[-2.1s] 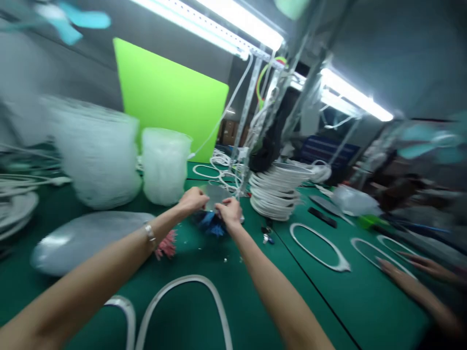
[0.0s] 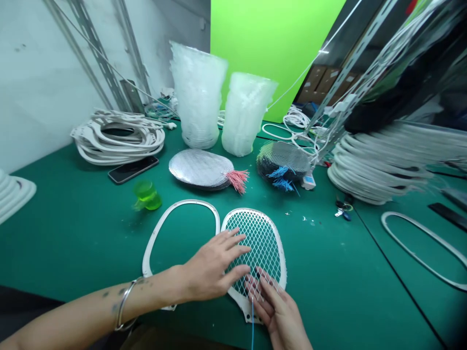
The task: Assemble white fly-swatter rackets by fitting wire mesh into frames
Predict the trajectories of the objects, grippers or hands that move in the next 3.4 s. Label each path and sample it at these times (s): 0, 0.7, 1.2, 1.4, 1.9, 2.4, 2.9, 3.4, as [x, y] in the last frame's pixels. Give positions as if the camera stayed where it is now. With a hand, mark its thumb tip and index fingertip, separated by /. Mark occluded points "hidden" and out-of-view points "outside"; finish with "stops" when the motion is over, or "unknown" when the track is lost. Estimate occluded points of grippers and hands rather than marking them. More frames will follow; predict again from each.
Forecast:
left hand: [245, 266]/[250, 247] [237, 255]/[245, 235] [234, 263]/[241, 246] [241, 327]/[251, 318] [248, 344]/[259, 340] [250, 337]/[262, 333] outside/[263, 347] outside
right hand: [260, 272]/[258, 269] [276, 286]/[271, 278] [247, 290]/[240, 251] [248, 291]/[240, 252] [250, 292]/[241, 253] [252, 288]/[246, 252] [254, 305]/[246, 252] [251, 307]/[246, 251]

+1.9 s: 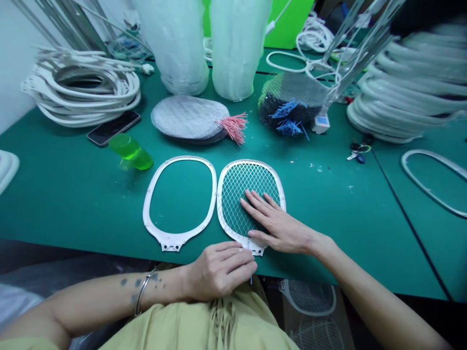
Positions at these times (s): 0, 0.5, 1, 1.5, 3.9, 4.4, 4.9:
oval wire mesh with blue lead: [251, 200] [253, 199] [253, 200] [253, 199] hidden [266, 203] [266, 203]
clear ribbed plastic spacer: hidden hidden hidden hidden outside outside [279, 205]
left hand: [247, 271]/[257, 268] [249, 266]/[260, 263] [256, 276]/[261, 272] [262, 276]/[260, 277] unknown
right hand: [250, 233]/[240, 201] [252, 230]/[245, 201] [253, 243]/[245, 201] [251, 245]/[245, 200] outside outside [270, 234]/[265, 230]

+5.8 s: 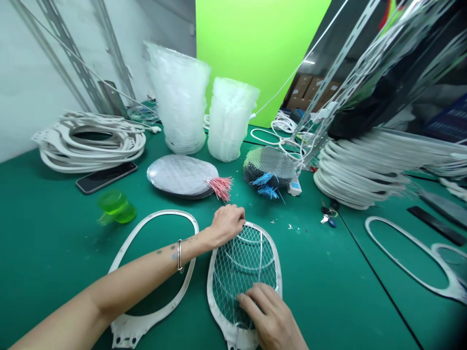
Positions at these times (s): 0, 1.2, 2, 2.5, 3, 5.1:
clear ribbed plastic spacer: [249, 271] [245, 277] [245, 272] [245, 272] [246, 271] [298, 310]
left hand: [243, 220]/[242, 221] [247, 227]/[244, 225] [217, 317]/[234, 329] [219, 317]/[230, 329] [220, 345]/[234, 343] [252, 184]/[247, 207]
right hand: [251, 303]/[239, 301] [266, 232]/[270, 234] outside outside [250, 348]/[254, 346] [289, 154]/[286, 158]

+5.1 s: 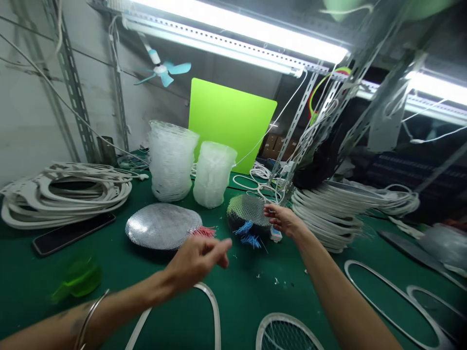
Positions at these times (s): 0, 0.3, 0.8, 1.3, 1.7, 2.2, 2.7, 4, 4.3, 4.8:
white plastic racket frame: [177, 328] [177, 328] [177, 328] [177, 328] outside outside stops
oval wire mesh with blue lead: [252, 209] [255, 205] [258, 190] [271, 180] [252, 274] outside outside [179, 348] [175, 349] [175, 349]
left hand: [232, 241]/[229, 264] [246, 183]/[248, 196] [235, 202]/[234, 206] [197, 243]/[198, 249] outside outside/[112, 324] outside outside/[167, 342] outside outside
right hand: [264, 205]/[263, 208] [265, 190]/[262, 193] [260, 209]/[257, 206] [267, 181]/[263, 183] [248, 327]/[252, 298] outside outside outside outside outside

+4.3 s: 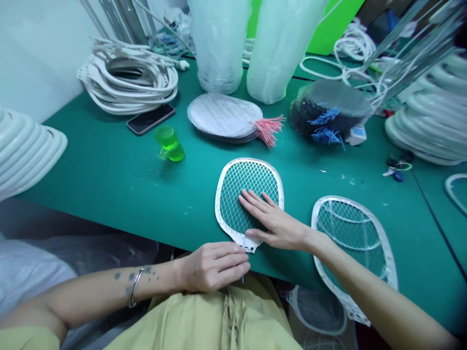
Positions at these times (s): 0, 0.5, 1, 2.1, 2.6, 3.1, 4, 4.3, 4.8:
clear ribbed plastic spacer: hidden hidden hidden outside outside [257, 200] [252, 199] [251, 203] [250, 205]
left hand: [242, 274]/[250, 269] [252, 276]/[261, 270] [255, 278]/[255, 276] unknown
right hand: [247, 233]/[239, 198] [250, 238]/[243, 200] [247, 242]/[241, 200] outside outside [259, 226]/[256, 230] [246, 216]/[246, 221] [249, 198]/[256, 201] [256, 161]/[262, 164]

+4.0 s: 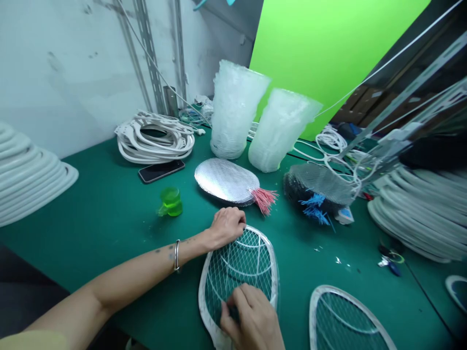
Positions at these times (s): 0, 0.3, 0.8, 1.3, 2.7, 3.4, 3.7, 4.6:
left hand: [243, 223]/[243, 226] [244, 224]/[244, 226] [244, 225]/[244, 224] [247, 227]/[245, 224] [207, 337]/[220, 334] outside/[224, 338] [205, 339]/[231, 328] [233, 180]/[229, 170]
right hand: [233, 301]/[232, 310] [238, 279]/[245, 283] [250, 228]/[256, 232] [248, 229]/[256, 230] outside [231, 334]/[246, 339] [233, 336]/[245, 321] [250, 189]/[255, 191]

